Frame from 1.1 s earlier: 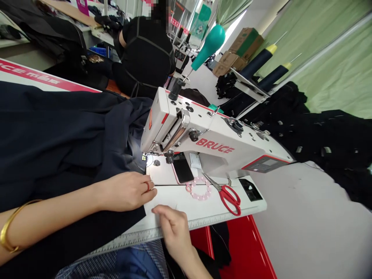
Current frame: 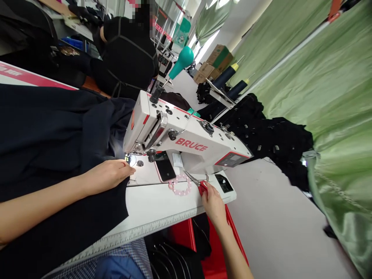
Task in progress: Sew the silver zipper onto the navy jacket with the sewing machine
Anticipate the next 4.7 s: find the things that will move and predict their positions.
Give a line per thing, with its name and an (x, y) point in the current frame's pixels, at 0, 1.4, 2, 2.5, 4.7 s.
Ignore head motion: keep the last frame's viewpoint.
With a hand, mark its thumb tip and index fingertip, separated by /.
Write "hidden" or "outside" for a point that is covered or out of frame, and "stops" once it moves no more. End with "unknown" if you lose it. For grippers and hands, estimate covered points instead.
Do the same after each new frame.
red-handled scissors: (201, 185) (207, 190) (197, 182) (201, 183) (201, 183)
left hand: (131, 173)/(134, 172) (131, 171)/(133, 172) (131, 171)/(133, 172) (131, 170)/(132, 172) (122, 155)/(116, 162)
right hand: (206, 193)/(204, 184) (210, 195)/(210, 191) (195, 189)/(191, 185) (184, 230)/(180, 213) (142, 170)/(142, 162)

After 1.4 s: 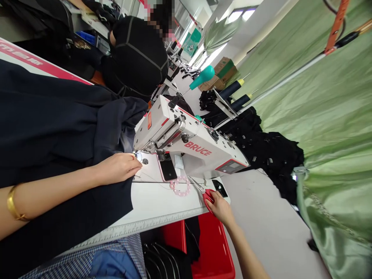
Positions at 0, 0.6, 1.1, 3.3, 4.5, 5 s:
red-handled scissors: (205, 194) (195, 185) (199, 186) stops
left hand: (140, 167)/(140, 169) (140, 167)/(140, 169) (140, 166)/(139, 168) (131, 152)/(125, 157) (128, 156)/(129, 159) (127, 156)/(129, 159)
right hand: (208, 198)/(208, 195) (194, 191)/(191, 187) (181, 229)/(178, 213) (148, 167)/(148, 160) (142, 158)/(142, 160) (142, 159)/(142, 158)

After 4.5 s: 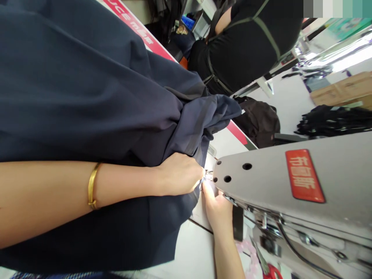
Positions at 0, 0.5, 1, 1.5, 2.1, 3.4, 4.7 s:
right hand: (205, 185)/(201, 184) (204, 186)/(202, 181) (206, 185)/(205, 175) unknown

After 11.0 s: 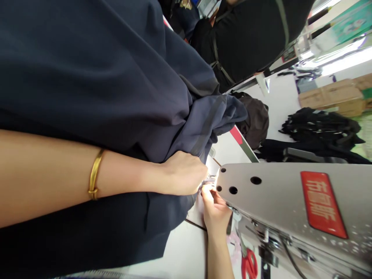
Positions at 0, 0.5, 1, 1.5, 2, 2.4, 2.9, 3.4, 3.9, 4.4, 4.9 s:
right hand: (204, 186)/(203, 186) (204, 185)/(203, 186) (205, 187)/(203, 187) (204, 185)/(202, 186) (204, 185)/(203, 186) (205, 186)/(203, 185) (208, 187)/(205, 191) (205, 187)/(205, 192) (203, 185)/(200, 179) (203, 185)/(194, 188) (203, 183)/(193, 190)

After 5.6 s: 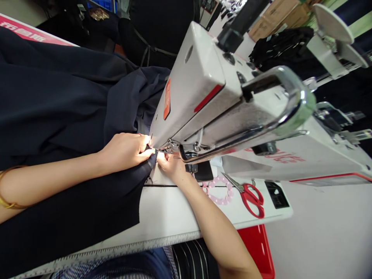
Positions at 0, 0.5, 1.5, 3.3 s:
left hand: (148, 151)/(143, 151) (150, 150)/(143, 152) (150, 174)/(149, 175) (149, 163)/(149, 160)
right hand: (159, 153)/(157, 159) (162, 163)/(157, 165) unknown

